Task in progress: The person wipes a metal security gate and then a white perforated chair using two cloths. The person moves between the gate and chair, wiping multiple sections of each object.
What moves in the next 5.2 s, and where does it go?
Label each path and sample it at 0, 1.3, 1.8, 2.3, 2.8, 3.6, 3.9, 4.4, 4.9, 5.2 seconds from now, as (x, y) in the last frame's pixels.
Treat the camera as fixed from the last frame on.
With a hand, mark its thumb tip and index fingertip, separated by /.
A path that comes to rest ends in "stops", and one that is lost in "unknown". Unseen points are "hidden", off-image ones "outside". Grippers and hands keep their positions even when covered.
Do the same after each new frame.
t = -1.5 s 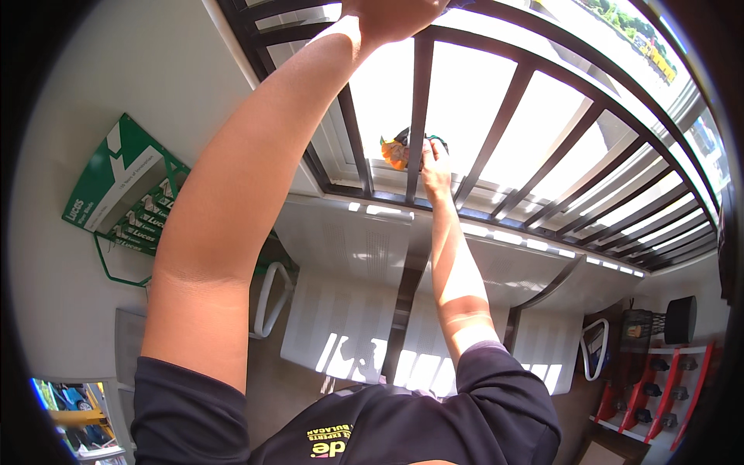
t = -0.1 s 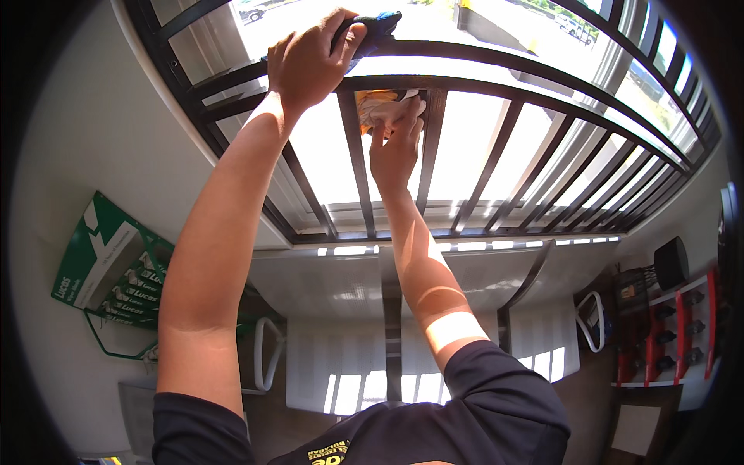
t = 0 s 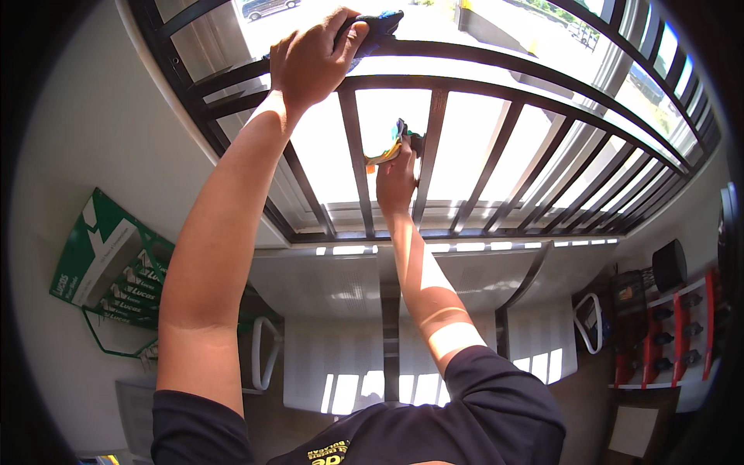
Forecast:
orange, green and beige cloth: (395, 144) (427, 30) (291, 11) (202, 55) (257, 55) (298, 283) (313, 208) (330, 119) (298, 66) (308, 63)
dark blue cloth: (370, 31) (377, 9) (229, 69) (266, 65) (369, 28) (369, 52) (375, 50) (372, 39) (359, 50) (357, 50)
left hand: (361, 28)/(349, 21) (359, 9)/(354, 4) (189, 63)/(211, 52) (229, 46)/(250, 34) (250, 39)/(259, 32) (305, 274)/(308, 272) (303, 226)/(307, 219) (334, 137)/(330, 115) (330, 77)/(292, 64) (348, 61)/(334, 46)
right hand: (384, 156)/(398, 143) (426, 25)/(447, 22) (271, 43)/(288, 29) (266, 42)/(279, 31) (361, 7)/outside (389, 13)/outside (388, 16)/(393, 2) (372, 18)/(381, 12) (357, 16)/(369, 19) (360, 18)/(376, 18)

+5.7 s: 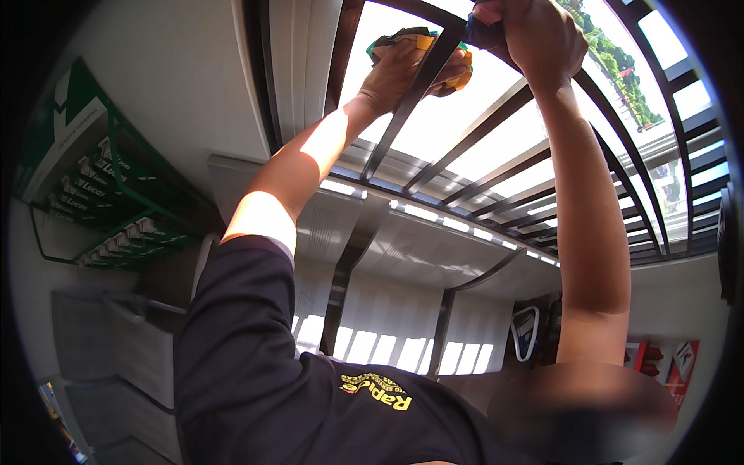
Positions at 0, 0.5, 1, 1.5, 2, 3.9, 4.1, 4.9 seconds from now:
orange, green and beige cloth: (423, 60) (383, 63) (377, 57) (366, 136) (410, 109) (360, 287) (359, 289) (470, 73)
dark blue cloth: (487, 28) (486, 27) (483, 39) (490, 43) (475, 24) hidden hidden (476, 16)
left hand: (435, 84)/(464, 71) (408, 88)/(414, 69) (392, 64)/(374, 42) (367, 138)/(357, 124) (390, 106)/(385, 114) (362, 293)/(357, 283) (355, 296)/(353, 288) (474, 96)/(465, 63)

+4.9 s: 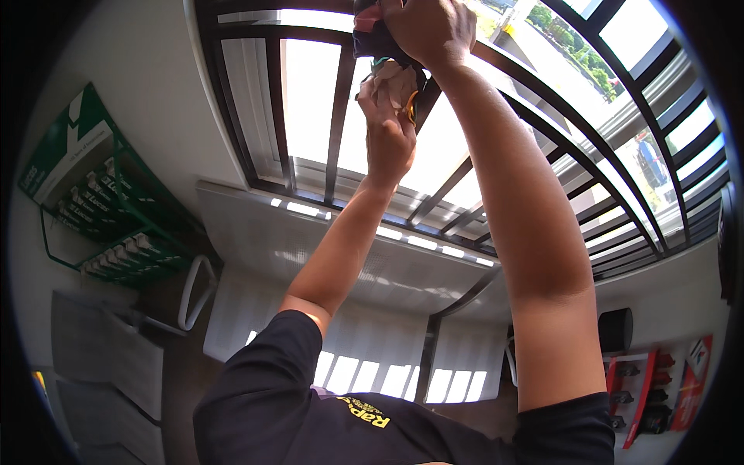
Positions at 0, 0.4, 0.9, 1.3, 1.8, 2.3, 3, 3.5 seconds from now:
orange, green and beige cloth: (396, 86) (414, 75) (360, 170) (352, 197) (295, 74) (291, 182) (310, 214) (290, 224)
dark blue cloth: (377, 30) (381, 33) (385, 36) (389, 39) (385, 47) (326, 225) (321, 236) (346, 239)
left hand: (405, 107)/(390, 78) (420, 66)/(416, 47) (368, 178)/(370, 174) (353, 204)/(349, 200) (311, 77)/(285, 66) (297, 182)/(292, 176) (312, 221)/(322, 223) (285, 207)/(290, 212)
right hand: outside outside outside outside outside (347, 202)/(342, 206) (318, 235)/(336, 228) (367, 222)/(364, 224)

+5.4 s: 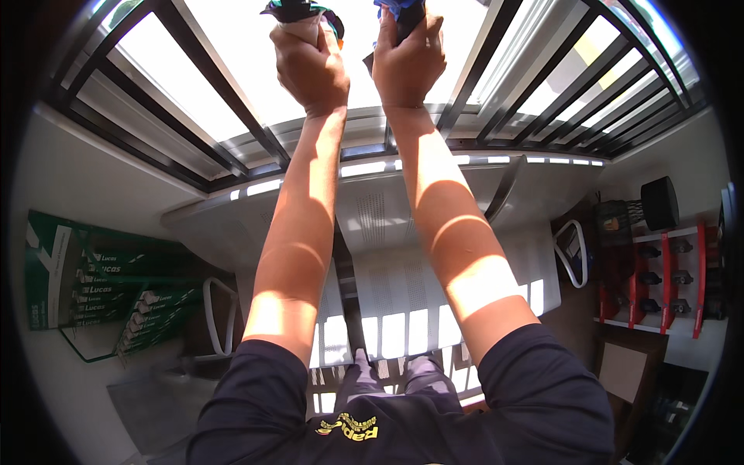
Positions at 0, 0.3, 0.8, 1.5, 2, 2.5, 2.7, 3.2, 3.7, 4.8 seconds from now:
orange, green and beige cloth: (303, 19) (324, 126) outside outside (420, 122) outside (477, 70) (551, 44) (501, 120) (554, 130)
dark blue cloth: (400, 16) (408, 147) (468, 13) (551, 4) (481, 130) (558, 35) (539, 73) (609, 78) (538, 126) (629, 131)
left hand: (327, 22)/(296, 27) (332, 132)/(326, 129) (395, 9)/(367, 5) outside (423, 125)/(404, 124) outside (492, 65)/(466, 62) (568, 59)/(547, 48) (514, 120)/(499, 112) (564, 121)/(548, 115)
right hand: (385, 11)/(411, 7) (410, 138)/(420, 127) (454, 6)/(472, 9) outside/(569, 11) (469, 121)/(482, 115) (574, 16)/(572, 20) (533, 68)/(541, 72) (601, 77)/(605, 81) (539, 119)/(547, 120) (619, 119)/(623, 119)

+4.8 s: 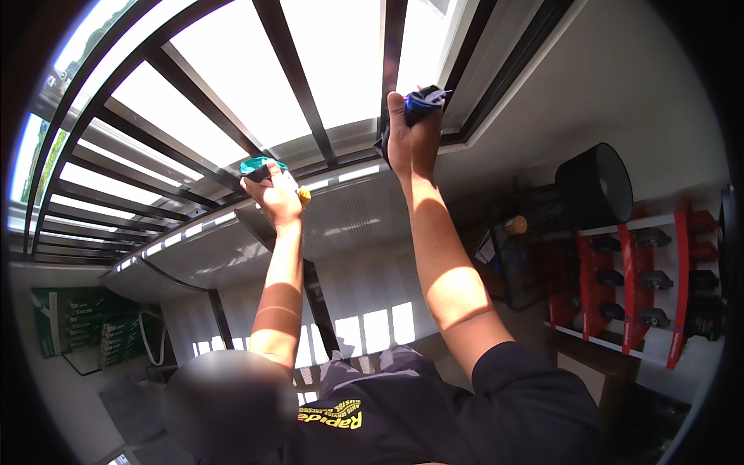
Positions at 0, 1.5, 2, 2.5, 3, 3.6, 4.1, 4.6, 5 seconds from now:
orange, green and beige cloth: (267, 174) (369, 130) (386, 96) (470, 64) (416, 113) (395, 161) outside outside outside
dark blue cloth: (421, 107) (419, 132) (536, 35) (494, 75) (464, 105) (443, 140) outside outside outside
left hand: (282, 154)/(262, 157) (382, 129)/(361, 120) (389, 87)/(370, 92) (473, 16)/outside (432, 115)/(416, 107) (394, 172)/(395, 162) unknown
right hand: (378, 98)/(402, 91) (408, 127)/(426, 123) (511, 36)/(551, 51) (524, 9)/(544, 18) (457, 113)/(461, 112) (435, 146)/(435, 132) outside outside outside

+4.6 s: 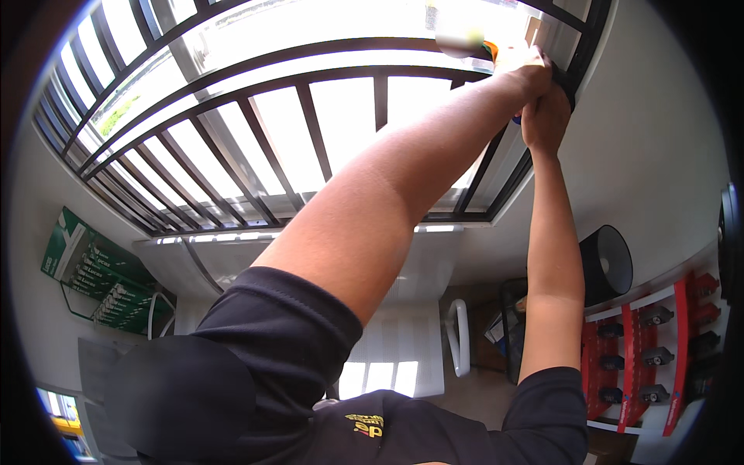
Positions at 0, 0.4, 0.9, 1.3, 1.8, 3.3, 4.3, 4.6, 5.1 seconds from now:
orange, green and beige cloth: (507, 52) (484, 49) (194, 86) (106, 149) (83, 155) outside hidden hidden outside
dark blue cloth: (560, 91) (429, 59) (243, 79) (132, 144) (97, 168) outside (528, 1) outside hidden
left hand: (545, 80)/(541, 66) (524, 73)/(524, 63) (218, 81)/(218, 67) (113, 139)/(111, 136) (77, 158)/(77, 155) outside outside unknown
right hand: (533, 87)/(542, 83) (493, 79)/(505, 68) (230, 100)/(228, 79) (123, 152)/(119, 145) (93, 178)/(90, 178) outside outside outside unknown

